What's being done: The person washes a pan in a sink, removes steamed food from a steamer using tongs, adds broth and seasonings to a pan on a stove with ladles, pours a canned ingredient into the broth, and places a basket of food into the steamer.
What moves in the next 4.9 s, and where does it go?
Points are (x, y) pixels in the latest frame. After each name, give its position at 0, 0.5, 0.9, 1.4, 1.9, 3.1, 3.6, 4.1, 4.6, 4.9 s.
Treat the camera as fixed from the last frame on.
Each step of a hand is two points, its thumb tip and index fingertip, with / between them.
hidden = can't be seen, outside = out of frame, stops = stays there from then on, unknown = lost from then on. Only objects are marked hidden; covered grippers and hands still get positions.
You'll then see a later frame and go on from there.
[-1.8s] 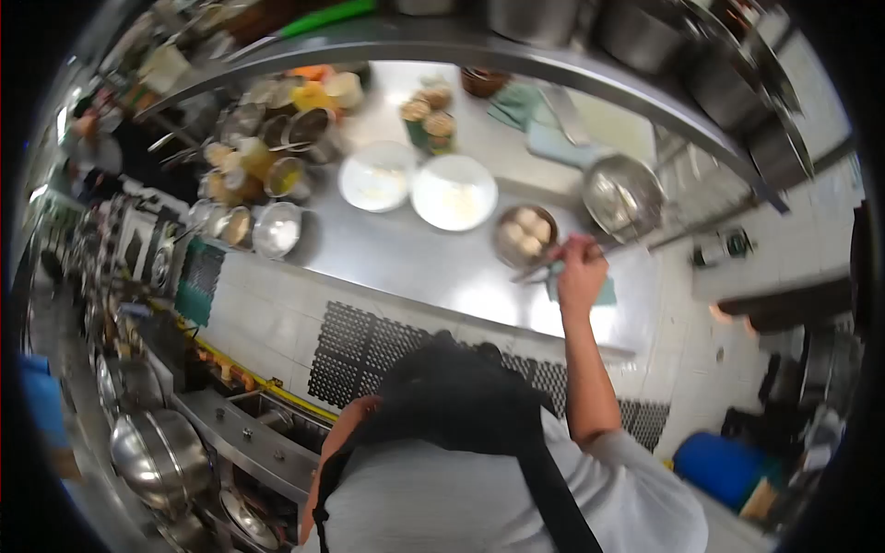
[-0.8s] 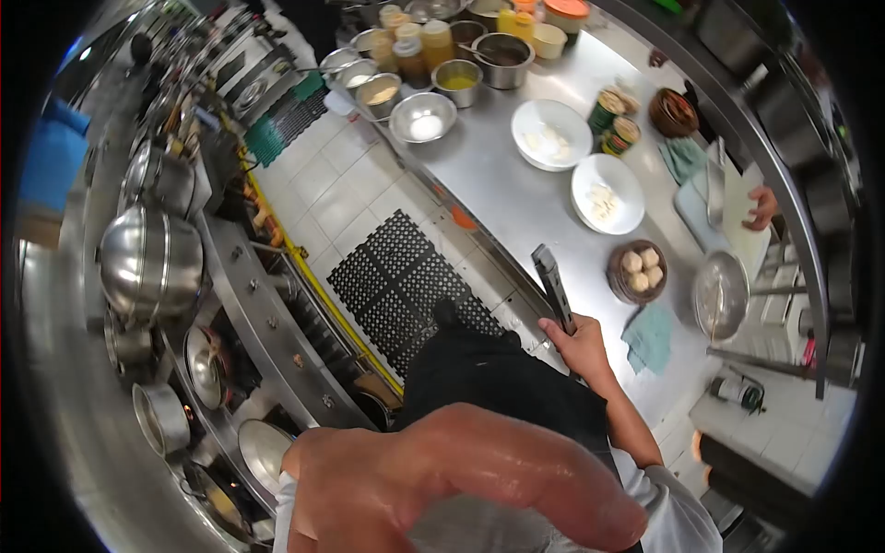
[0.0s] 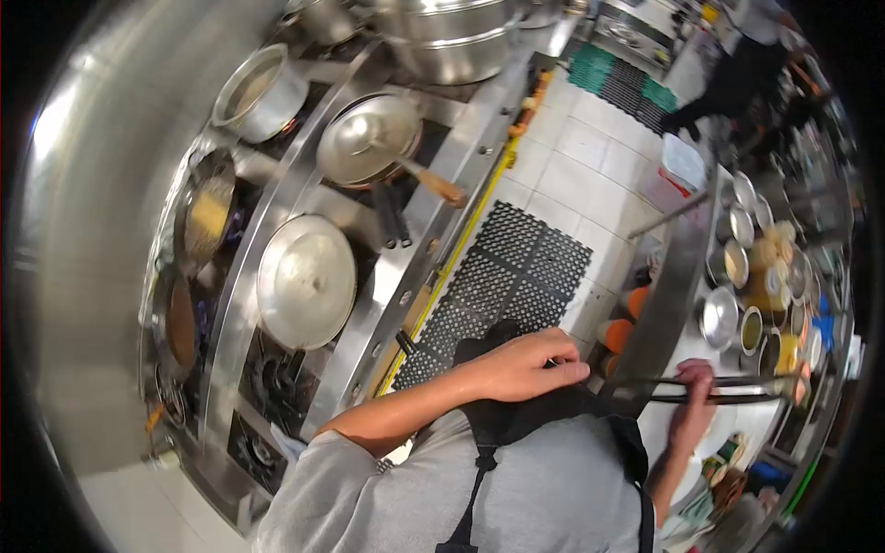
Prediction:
metal tongs: (705, 390) (745, 256) (825, 189) hidden hidden hidden hidden hidden hidden hidden
steel ladle with wooden handle: (401, 160) (401, 160) (401, 160) (401, 160) (401, 160) (394, 158) (519, 213) (615, 323) (536, 415) (559, 385)
left hand: (580, 378)/(573, 371) (532, 313)/(532, 312) (599, 237)/(585, 254) (646, 200)/(631, 212) (614, 223)/(600, 234) (411, 336)/(416, 340) (432, 302)/(436, 312) (530, 237)/(534, 256) (663, 189)/(660, 191) (737, 171)/(736, 169)
right hand: (703, 371)/(687, 373) (715, 227)/(711, 237) (822, 158)/(821, 164) (809, 162)/(811, 166) (796, 136)/(798, 134) (411, 182)/(411, 203) (540, 270)/(550, 274) (609, 340)/(609, 345) (527, 418)/(523, 421) (550, 374)/(546, 374)

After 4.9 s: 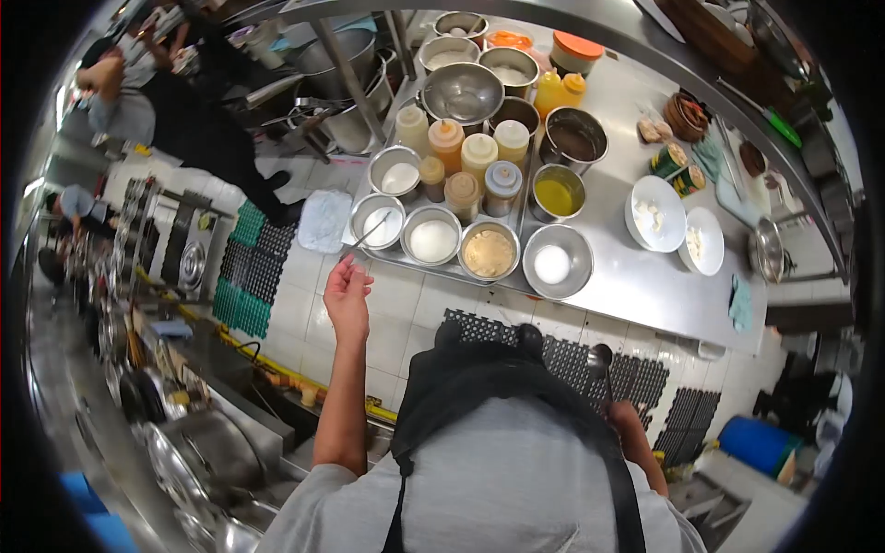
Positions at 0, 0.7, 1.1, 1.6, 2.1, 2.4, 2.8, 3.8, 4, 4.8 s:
steel ladle with wooden handle: (607, 383) (499, 371) (485, 373) (487, 330) (490, 335) (452, 311) (491, 317) (529, 342) (542, 355) (530, 339)
small metal spoon: (365, 235) (360, 221) (367, 228) (357, 225) (341, 221) (328, 215) (358, 228) (415, 242) stops
left hand: (361, 267)/(352, 256) (334, 228)/(335, 226) (342, 249)/(345, 240) (332, 236)/(338, 230) (303, 231)/(313, 224) (297, 230)/(305, 222) (326, 232)/(335, 229) (391, 247)/(396, 240) (382, 244)/(387, 240) (393, 248)/(398, 243)
right hand: (604, 412)/(605, 419) (505, 418)/(509, 417) (487, 435)/(490, 421) (481, 425)/(483, 403) (480, 411)/(479, 390) (447, 375)/(440, 357) (485, 398)/(479, 374) (521, 423)/(514, 397) (533, 430)/(526, 406) (526, 411)/(518, 387)

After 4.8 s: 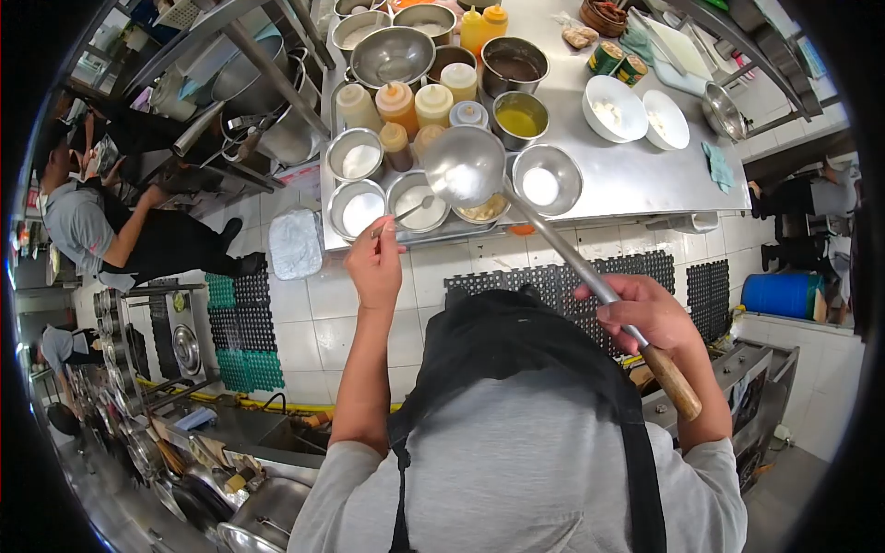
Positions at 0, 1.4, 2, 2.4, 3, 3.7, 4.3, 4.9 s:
steel ladle with wooden handle: (567, 253) (634, 266) (633, 267) (625, 262) (643, 263) (603, 261) (580, 268) (542, 265)
small metal spoon: (405, 213) (464, 196) (449, 195) (468, 195) (458, 205) (345, 180) (339, 164) (333, 173)
left hand: (389, 224)/(391, 218) (446, 193)/(447, 191) (413, 197)/(417, 195) (452, 204)/(452, 197) (433, 202)/(437, 202) (324, 204)/(324, 195) (322, 166)/(326, 166) (306, 180)/(310, 179)
right hand: (604, 318)/(581, 301) (655, 330)/(638, 312) (653, 331)/(638, 315) (648, 323)/(628, 305) (665, 327)/(647, 311) (645, 329)/(620, 313) (625, 355)/(605, 334) (592, 336)/(568, 318)

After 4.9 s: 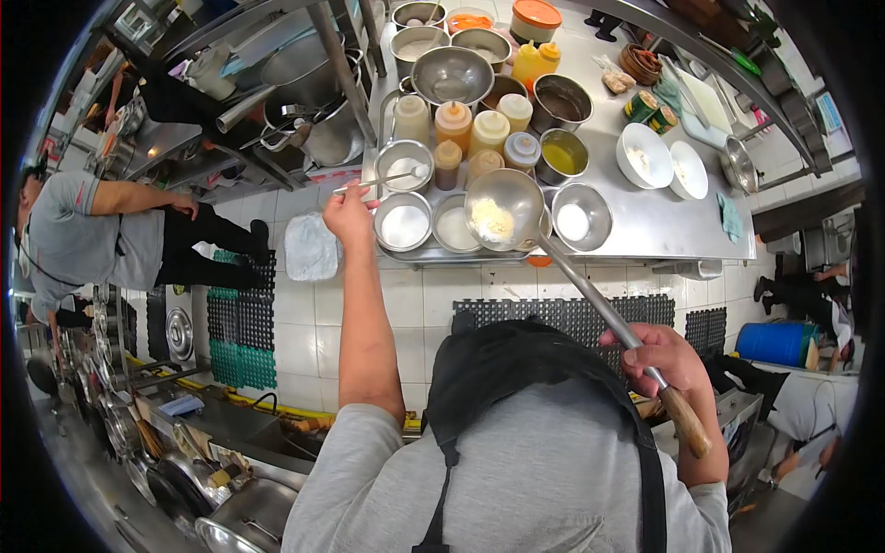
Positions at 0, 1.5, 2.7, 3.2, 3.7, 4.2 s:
steel ladle with wooden handle: (592, 294) (595, 303) (581, 303) (584, 307) (589, 309) (575, 313)
small metal spoon: (382, 180) (371, 185) (367, 181) (386, 232) (364, 236) (386, 241)
left hand: (354, 182)/(357, 182) (345, 189)/(348, 191) (324, 199)/(330, 194) (367, 237)/(368, 231) (327, 250)/(331, 244) (344, 251)/(349, 243)
right hand: (631, 360)/(608, 344) (634, 366)/(609, 349) (614, 358)/(592, 346) (622, 361)/(596, 347) (625, 360)/(601, 348) (604, 350)/(579, 341)

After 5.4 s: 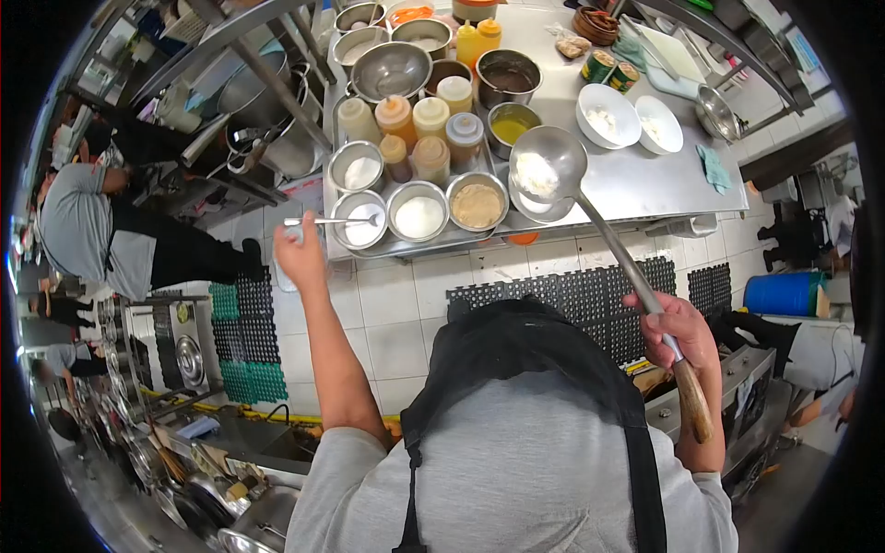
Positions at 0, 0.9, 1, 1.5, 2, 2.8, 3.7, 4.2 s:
steel ladle with wooden handle: (621, 254) (653, 273) (658, 280) (656, 295) (661, 285) (678, 269) (658, 507) (627, 515)
brown sauce squeeze bottle: (431, 160) (448, 70) (495, 94) (504, 206) (510, 208) (453, 146) (560, 164) hidden
left hand: (298, 223)/(279, 229) (490, 100)/(451, 52) (523, 130)/(498, 80) (485, 218)/(494, 191) (493, 226)/(497, 199) (469, 161)/(450, 119) (570, 189)/(566, 142) (644, 313)/(658, 291)
right hand: (653, 322)/(630, 305) (673, 336)/(650, 318) (675, 334)/(652, 317) (666, 331)/(649, 322) (678, 318)/(657, 311) (693, 313)/(671, 300) (651, 502)/(650, 502) (623, 519)/(624, 510)

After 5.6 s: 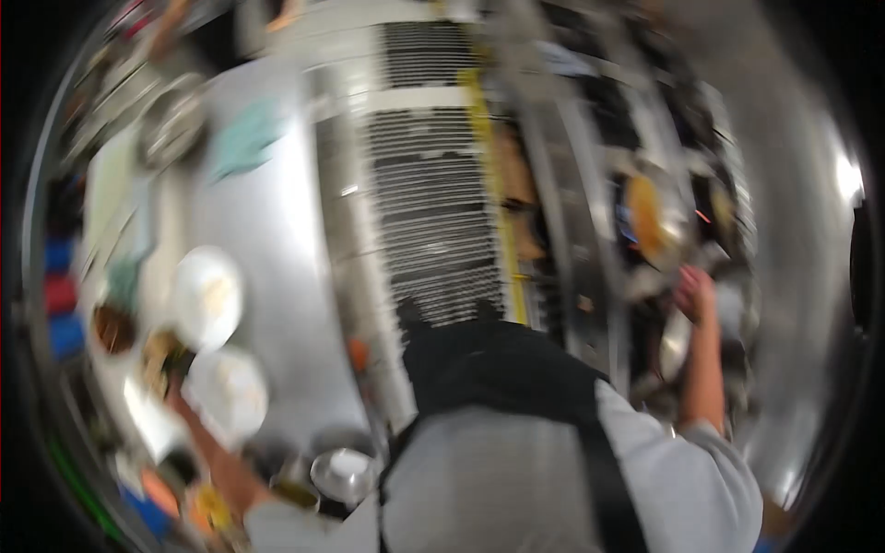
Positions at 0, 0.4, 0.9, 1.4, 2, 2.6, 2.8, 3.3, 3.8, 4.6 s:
steel ladle with wooden handle: (683, 270) (686, 273) (688, 279) (686, 279) (694, 287) (691, 295) (691, 292) (685, 301) (695, 293) (716, 289)
green tin can: (169, 373) (170, 400) (423, 215) (651, 189) (664, 211) (667, 203) (671, 196) (681, 182) (695, 200) (679, 216)
left hand: (178, 361)/(158, 355) (174, 373)/(142, 380) (426, 230)/(383, 190) (653, 210)/(651, 174) (659, 219)/(666, 196) (665, 206)/(672, 204) (673, 201)/(676, 200) (686, 194)/(687, 189) (689, 208)/(707, 197) (676, 228)/(682, 205)
right hand: (690, 273)/(687, 270) (679, 276)/(679, 281) (688, 277)/(683, 273) (679, 300)/(677, 297) (687, 311)/(684, 312) (685, 310)/(683, 310) (683, 310)/(683, 310) (682, 308)/(675, 312) (696, 297)/(686, 291) (712, 304)/(705, 295)

